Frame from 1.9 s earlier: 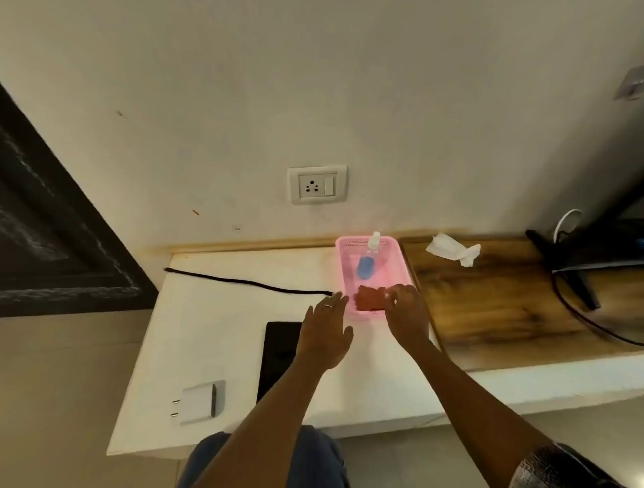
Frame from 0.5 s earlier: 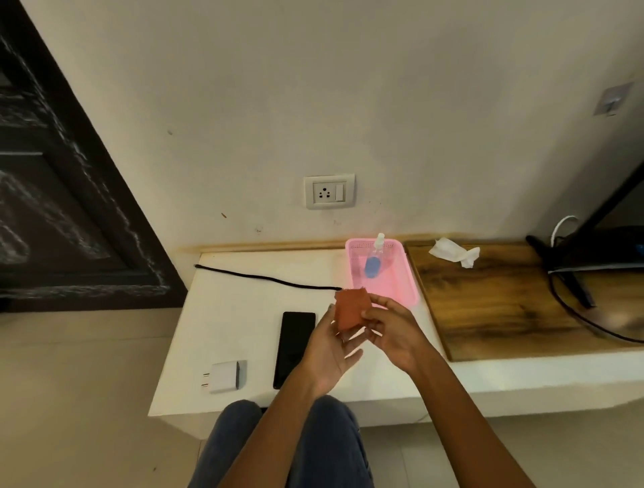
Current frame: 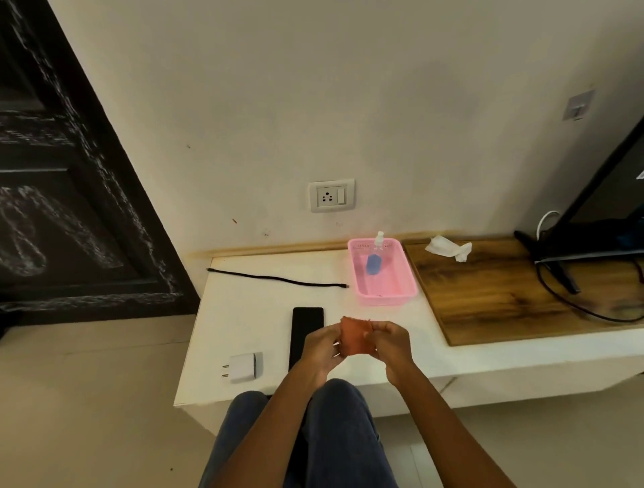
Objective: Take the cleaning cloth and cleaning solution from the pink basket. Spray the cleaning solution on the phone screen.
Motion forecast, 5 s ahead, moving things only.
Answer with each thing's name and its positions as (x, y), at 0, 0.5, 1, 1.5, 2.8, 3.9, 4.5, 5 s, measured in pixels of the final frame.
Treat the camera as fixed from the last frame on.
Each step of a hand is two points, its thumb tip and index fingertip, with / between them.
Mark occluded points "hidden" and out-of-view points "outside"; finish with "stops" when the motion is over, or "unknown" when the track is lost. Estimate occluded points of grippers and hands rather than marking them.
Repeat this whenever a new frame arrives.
orange cleaning cloth: (356, 336) (351, 353) (347, 357) stops
clear spray bottle of blue solution: (375, 257) (375, 257) (375, 257) (376, 252) (331, 316) (329, 336) (310, 324) (317, 357)
black smartphone: (305, 337) (305, 337) (305, 337) (305, 337) (305, 337) (310, 339) (294, 334) (270, 326)
left hand: (344, 327)/(345, 327) (337, 328)/(335, 338) (352, 296)/(344, 292) (373, 259)/(365, 251) (326, 333)/(320, 310) (292, 326)/(303, 323) unknown
right hand: (366, 336)/(363, 328) (367, 353)/(367, 344) (390, 289)/(383, 287) (370, 255)/(381, 249) (322, 313)/(333, 299) (319, 315)/(323, 323) (294, 290)/(295, 290) (325, 316)/(305, 298)

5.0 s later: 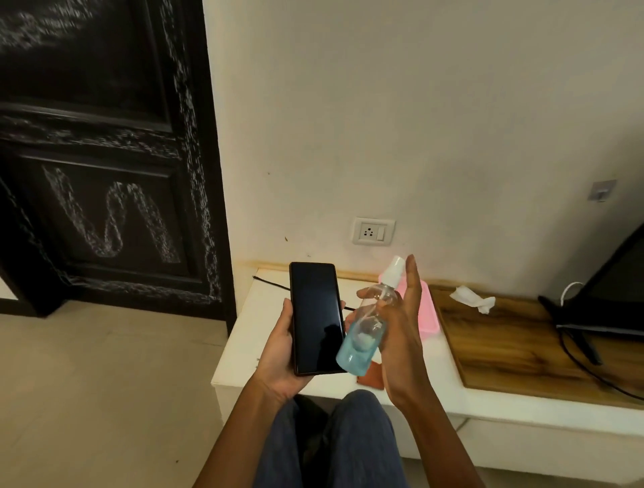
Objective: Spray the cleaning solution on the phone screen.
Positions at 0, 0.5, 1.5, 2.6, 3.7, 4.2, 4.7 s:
clear spray bottle of blue solution: (367, 328) (381, 338) (370, 298) (347, 310) (368, 309) (358, 320) (359, 322)
black smartphone: (318, 318) (322, 311) (318, 321) (325, 326) (320, 327) (317, 332) (315, 333)
right hand: (376, 301)/(364, 285) (369, 298)/(388, 254) (354, 293)/(366, 241) (326, 311)/(334, 254) (362, 308)/(376, 293) (355, 325)/(364, 317) (357, 337)/(365, 317)

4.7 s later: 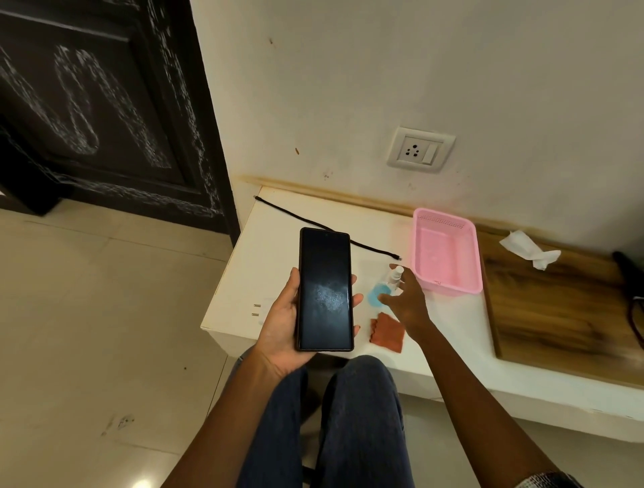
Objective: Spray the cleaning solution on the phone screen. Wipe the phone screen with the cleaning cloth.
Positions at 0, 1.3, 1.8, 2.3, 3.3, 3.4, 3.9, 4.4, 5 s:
orange cleaning cloth: (387, 333) (409, 338) (456, 376) (416, 358) (386, 356) (381, 375) (384, 372) (366, 365) (390, 322)
black smartphone: (325, 290) (328, 304) (341, 387) (358, 442) (365, 399) (360, 395) (351, 398) (339, 384) (360, 381)
left hand: (302, 271)/(344, 274) (303, 283)/(350, 287) (317, 360)/(381, 358) (319, 392)/(402, 423) (333, 360)/(399, 379) (328, 356)/(397, 379) (314, 356)/(389, 378) (302, 342)/(374, 365) (325, 340)/(392, 361)
right hand: (377, 294)/(391, 269) (402, 339)/(421, 331) (456, 361)/(484, 354) (441, 378)/(437, 334) (394, 375)/(391, 338) (383, 391)/(384, 351) (381, 393)/(387, 348) (361, 373)/(368, 333) (400, 332)/(395, 293)

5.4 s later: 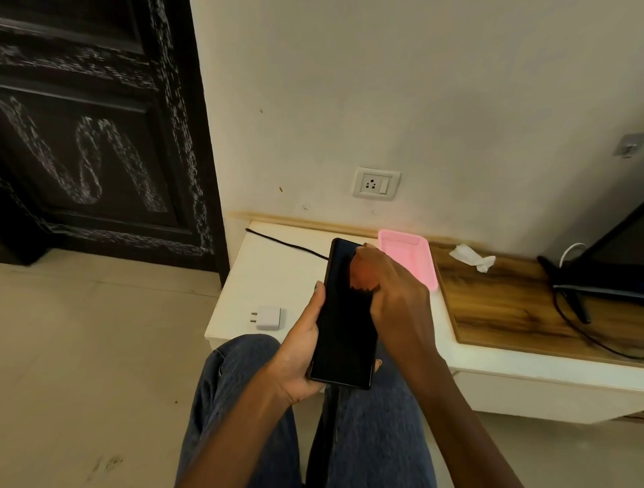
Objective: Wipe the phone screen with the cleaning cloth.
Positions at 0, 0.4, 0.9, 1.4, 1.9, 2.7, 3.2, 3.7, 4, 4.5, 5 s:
orange cleaning cloth: (362, 273) (361, 268) (354, 274) (349, 296) (364, 282) (357, 304) (348, 306) (341, 314) (345, 313) (352, 305) (339, 323)
black smartphone: (345, 314) (346, 310) (354, 316) (354, 321) (358, 325) (356, 328) (348, 329) (343, 327) stops
left hand: (323, 286)/(368, 298) (324, 283)/(371, 298) (333, 287)/(376, 301) (331, 290)/(372, 306) (331, 291)/(376, 307) (323, 289)/(372, 311) (312, 289)/(364, 314) (306, 288)/(358, 311) stops
right hand: (370, 272)/(361, 252) (378, 264)/(362, 249) (361, 271)/(348, 255) (353, 295)/(342, 276) (375, 278)/(360, 270) (359, 292)/(351, 283) (352, 297)/(344, 285) (345, 302)/(338, 292) (349, 305)/(344, 293) (359, 303)/(354, 289) (345, 325)/(337, 305)

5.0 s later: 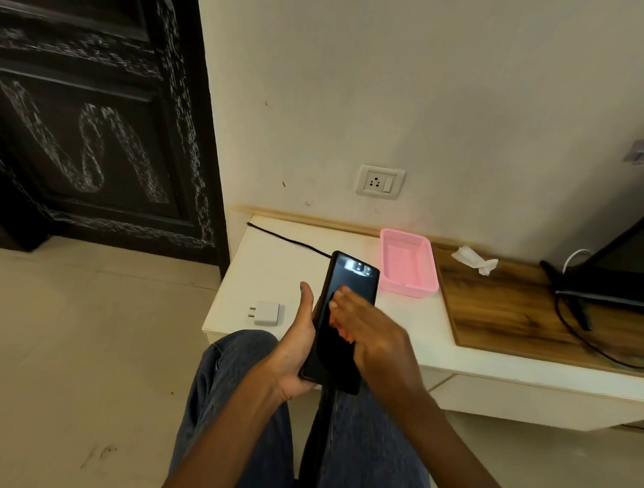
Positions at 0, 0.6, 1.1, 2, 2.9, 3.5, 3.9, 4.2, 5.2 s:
orange cleaning cloth: (338, 322) (340, 327) (361, 302) (351, 316) (364, 288) (356, 299) (346, 336) (346, 294) (343, 356)
black smartphone: (339, 323) (335, 326) (335, 322) (329, 315) (333, 320) (328, 314) (319, 309) stops
left hand: (306, 282)/(361, 313) (300, 286)/(358, 316) (301, 284)/(357, 308) (292, 278)/(351, 301) (303, 283)/(357, 302) (295, 282)/(349, 301) (285, 282)/(337, 300) (291, 285)/(335, 300) (287, 285)/(341, 303)
right hand: (343, 324)/(336, 303) (341, 341)/(335, 309) (360, 327)/(359, 289) (351, 323)/(346, 299) (372, 295)/(363, 276) (369, 306)/(351, 290) (344, 329)/(344, 318) (351, 304)/(345, 288) (353, 341)/(342, 333)

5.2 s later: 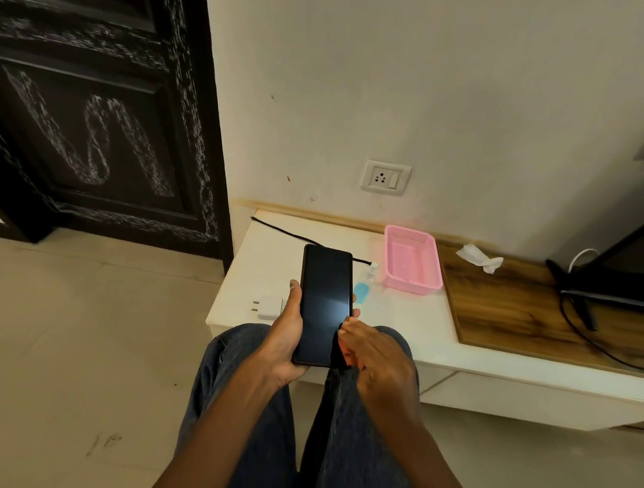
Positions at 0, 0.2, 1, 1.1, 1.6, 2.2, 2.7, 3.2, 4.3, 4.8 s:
orange cleaning cloth: (347, 350) (348, 316) (340, 340) (336, 359) (340, 349) (312, 368) (307, 375) (321, 347) (317, 374) (318, 357)
black smartphone: (325, 306) (328, 301) (319, 302) (315, 302) (317, 300) (313, 299) (319, 302) stops
left hand: (292, 279)/(346, 298) (299, 276)/(345, 296) (288, 277)/(338, 295) (282, 279)/(337, 295) (284, 276)/(338, 290) (278, 278)/(333, 287) (283, 283)/(332, 290) (301, 286)/(343, 297) (290, 285)/(334, 293) (291, 286)/(335, 296)
right hand: (357, 336)/(347, 328) (346, 315)/(350, 300) (344, 329)/(342, 318) (340, 348)/(337, 336) (343, 338)/(340, 324) (310, 366)/(304, 347) (305, 364)/(302, 352) (328, 334)/(306, 321) (317, 357)/(307, 343) (325, 352)/(311, 330)

